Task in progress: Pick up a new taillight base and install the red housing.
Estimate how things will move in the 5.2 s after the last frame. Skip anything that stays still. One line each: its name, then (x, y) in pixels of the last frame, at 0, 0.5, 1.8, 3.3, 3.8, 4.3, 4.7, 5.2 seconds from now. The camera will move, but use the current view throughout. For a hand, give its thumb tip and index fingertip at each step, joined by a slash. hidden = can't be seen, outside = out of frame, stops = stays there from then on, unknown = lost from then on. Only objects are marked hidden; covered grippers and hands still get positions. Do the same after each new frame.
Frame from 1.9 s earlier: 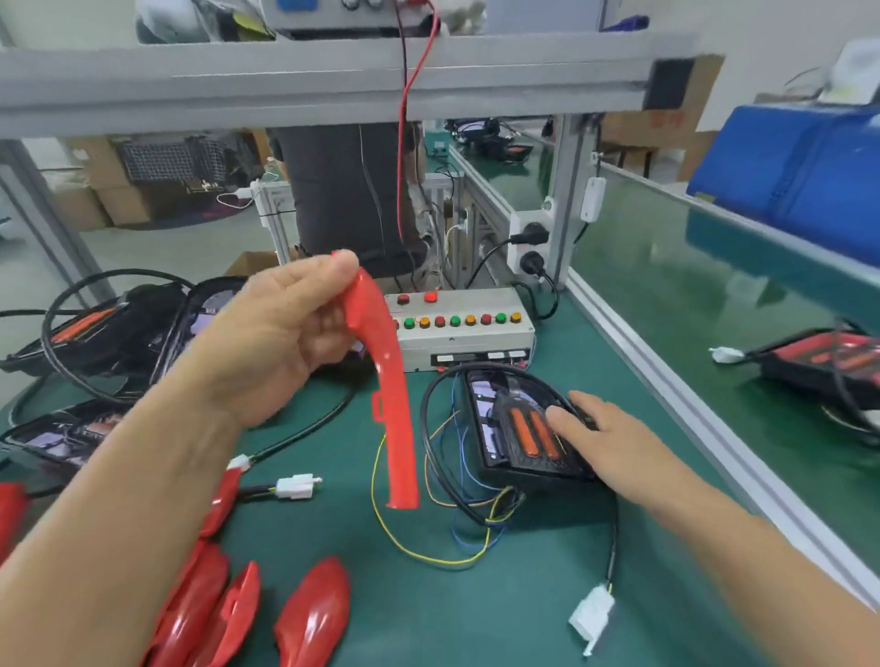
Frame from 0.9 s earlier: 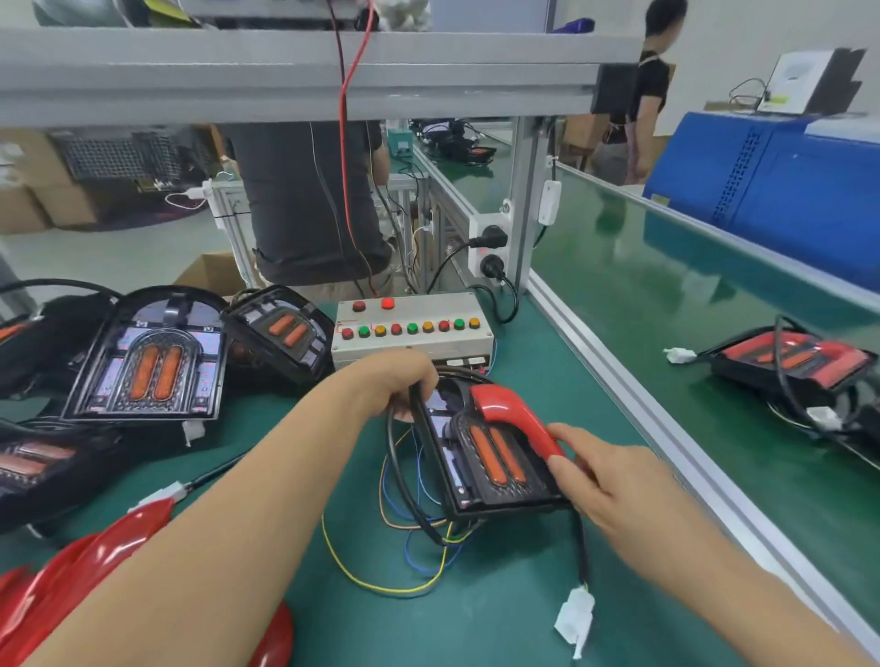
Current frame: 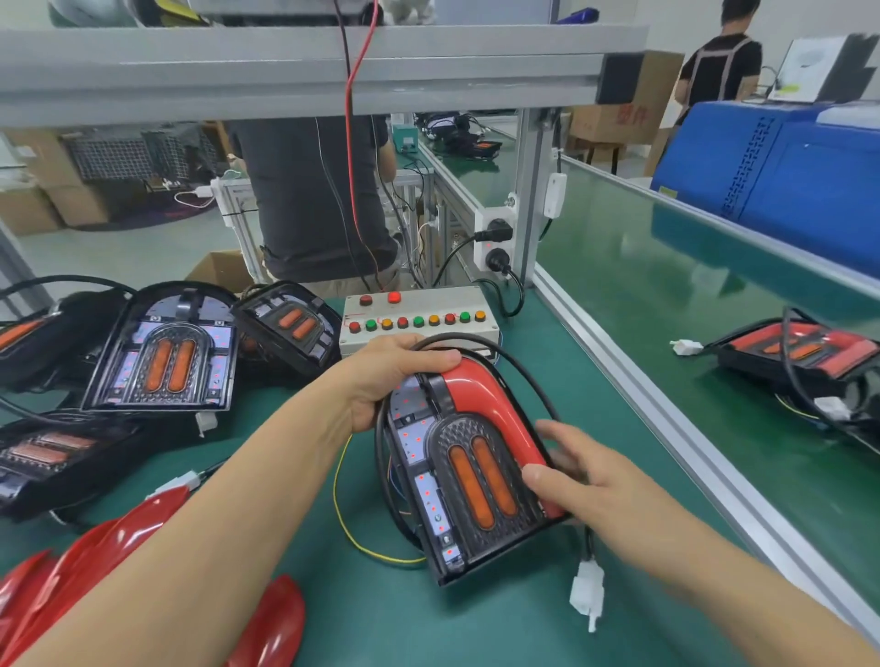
black taillight base with cable: (470, 470) (463, 470) (440, 456) hidden hidden hidden (395, 457) (395, 457)
red curved housing piece: (506, 419) (499, 417) (477, 406) hidden hidden hidden (465, 403) (465, 403)
red curved housing piece: hidden hidden hidden outside (60, 530) (232, 453) (382, 386) (425, 373)
left hand: (459, 365)/(463, 356) (456, 370)/(464, 355) (428, 346)/(413, 338) unknown
right hand: (517, 464)/(511, 419) (512, 476)/(492, 466) (500, 474)/(483, 460) unknown

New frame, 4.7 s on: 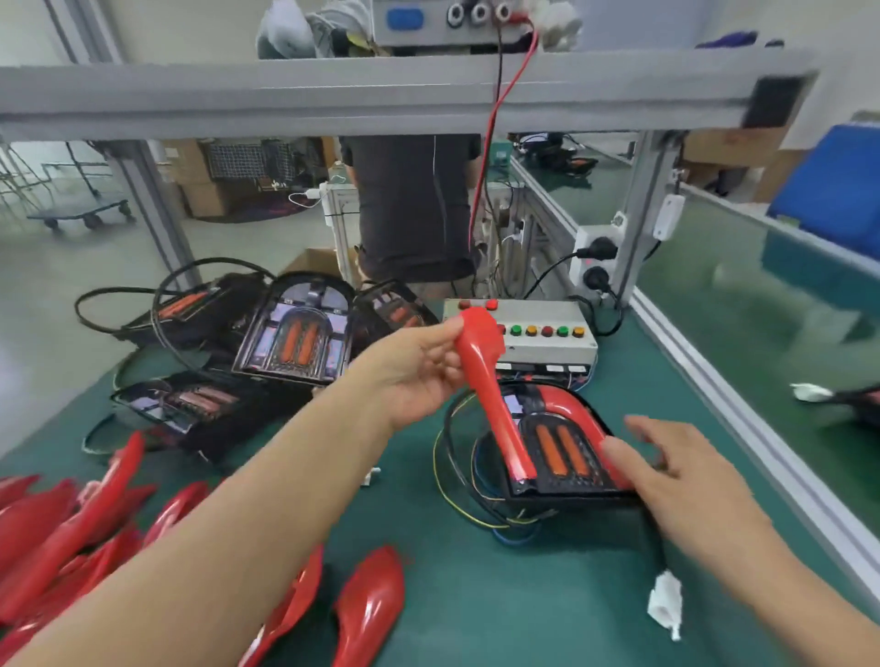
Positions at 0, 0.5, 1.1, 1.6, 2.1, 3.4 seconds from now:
black taillight base with cable: (561, 447) (561, 447) (540, 445) (573, 441) (580, 450) (602, 439)
red curved housing piece: (584, 419) (584, 419) (591, 416) (595, 413) (608, 430) (628, 407)
red curved housing piece: (492, 385) (537, 378) (571, 391) (525, 414) (516, 429) (535, 430)
left hand: (466, 324)/(471, 335) (518, 327)/(522, 330) (513, 380)/(514, 402) (507, 368)/(524, 368) (509, 365)/(524, 365) (530, 370)/(532, 359)
right hand: (606, 436)/(609, 420) (533, 491)/(551, 428) (571, 444)/(557, 410) (527, 502)/(547, 437) (545, 562)/(565, 487) (575, 525)/(551, 497)

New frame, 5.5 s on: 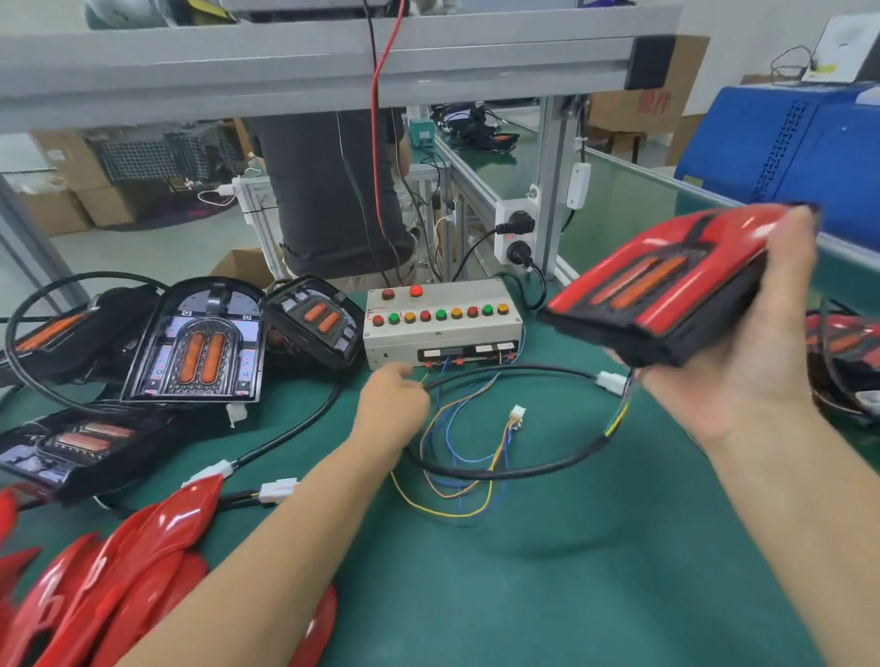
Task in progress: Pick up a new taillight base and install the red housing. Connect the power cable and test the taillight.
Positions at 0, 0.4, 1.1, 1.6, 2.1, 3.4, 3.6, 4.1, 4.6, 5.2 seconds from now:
black taillight base with cable: (667, 286) (612, 397) (578, 406) (578, 406) (578, 406) (578, 406) (578, 406) (587, 391) (626, 383) (591, 374)
red curved housing piece: (715, 268) (656, 385) (636, 365) (636, 365) (636, 365) (636, 365) (636, 365) (620, 372) (668, 377) (623, 364)
red curved housing piece: (619, 261) (569, 380) (547, 378) (547, 378) hidden hidden hidden (543, 372) (588, 357) (540, 365)
colored test wires with white plug: (461, 454) (461, 454) (461, 454) (461, 454) (469, 474) (448, 467) (449, 470) (444, 462) (413, 436) (453, 457)
left hand: (407, 408)/(423, 384) (381, 316)/(399, 328) (399, 329)/(428, 335) (453, 359)/(448, 280) (521, 422)/(505, 422) (477, 398)/(483, 400) (489, 409)/(493, 411) (494, 431)/(524, 411) (458, 453)/(473, 454) (376, 352)/(383, 317)
right hand: (775, 226)/(672, 220) (651, 358)/(618, 365) (576, 393)/(562, 386) (577, 340)/(581, 370) (539, 346)/(550, 370) (502, 350)/(509, 360) (508, 358)/(521, 365) (585, 378)/(615, 385) (647, 384)/(633, 381) (624, 376)/(585, 367)

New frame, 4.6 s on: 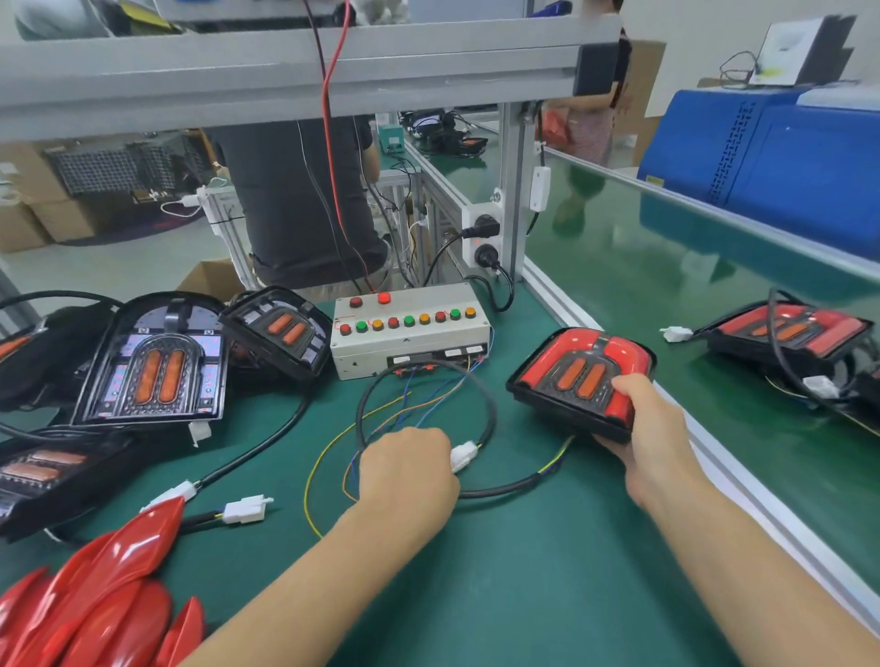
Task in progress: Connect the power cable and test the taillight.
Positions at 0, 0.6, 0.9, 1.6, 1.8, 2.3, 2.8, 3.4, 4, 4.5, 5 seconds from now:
black taillight base with cable: (580, 382) (545, 376) (542, 373) (557, 373) (554, 372) (558, 368) (576, 369) (571, 371) (576, 375) (570, 372) (566, 372)
red curved housing piece: (627, 374) (584, 363) (582, 364) (584, 363) (586, 362) (590, 361) stops
red curved housing piece: (553, 358) (507, 368) (506, 371) (508, 367) stops
colored test wires with white plug: (371, 447) (425, 489) stops
left hand: (428, 460)/(443, 460) (343, 362)/(350, 326) (344, 350)/(343, 318) (341, 351)/(339, 334) (391, 353)/(388, 310) (468, 363)/(449, 305) (474, 357)/(457, 308) (469, 361)/(456, 306) (459, 352)/(455, 303) (452, 346)/(457, 304) (444, 352)/(457, 305)
right hand: (609, 381)/(596, 379) (586, 375)/(550, 368) (594, 370)/(554, 364) (596, 370)/(556, 364) (594, 370)/(553, 365) (605, 369)/(560, 364) stops

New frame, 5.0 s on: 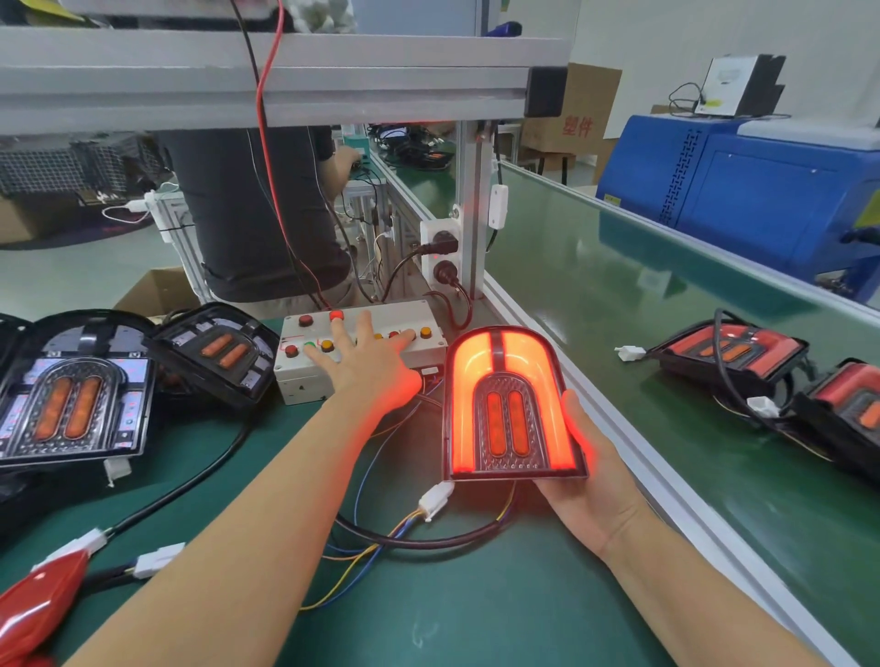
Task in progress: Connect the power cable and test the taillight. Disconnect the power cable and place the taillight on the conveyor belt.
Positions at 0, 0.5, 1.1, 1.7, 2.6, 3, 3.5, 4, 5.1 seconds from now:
colored test wires with white plug: (369, 527) (369, 527) (369, 527) (369, 527) (369, 527) (369, 527) (369, 527) (339, 471) (307, 448)
left hand: (398, 374)/(412, 324) (393, 374)/(412, 324) (400, 364)/(413, 326) (403, 363)/(412, 319) (399, 365)/(413, 329) (403, 368)/(414, 328) (398, 371)/(409, 321) (433, 510)/(422, 498) (386, 489)/(402, 470)
right hand: (559, 393)/(516, 389) (562, 391)/(516, 391) (564, 392)/(523, 388) (570, 393)/(522, 393) (563, 385)/(522, 387) (570, 393)/(534, 385) (566, 390)/(524, 393) (529, 378)/(530, 352) (436, 484)/(418, 473)

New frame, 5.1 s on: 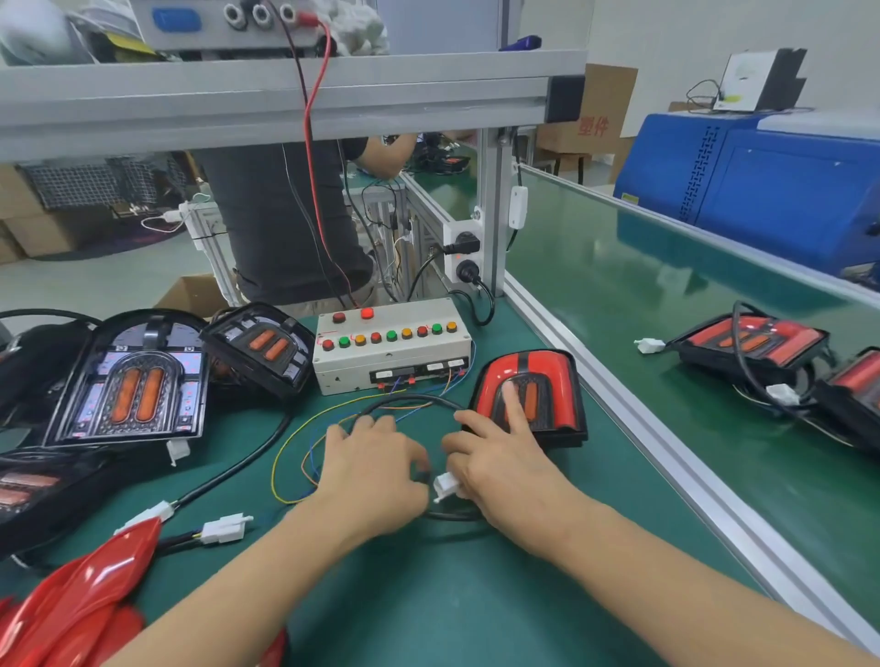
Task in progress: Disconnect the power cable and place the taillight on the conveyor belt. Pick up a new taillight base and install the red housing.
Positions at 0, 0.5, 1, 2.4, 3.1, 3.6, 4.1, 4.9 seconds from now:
black taillight base with cable: (531, 397) (520, 401) (522, 388) outside outside hidden hidden hidden
red curved housing piece: (562, 384) (558, 384) (557, 356) outside hidden hidden hidden hidden
red curved housing piece: (492, 382) (488, 386) (498, 366) outside hidden hidden hidden hidden
colored test wires with white plug: (344, 433) (369, 452) stops
black taillight base with cable: (261, 349) (261, 349) (261, 349) (261, 349) (261, 349) (261, 349) (261, 349) (235, 334)
left hand: (420, 468)/(433, 453) (366, 467)/(361, 470) (558, 384)/(563, 387) unknown
right hand: (465, 464)/(448, 455) (543, 404)/(539, 419) (548, 376)/(519, 395) outside outside unknown

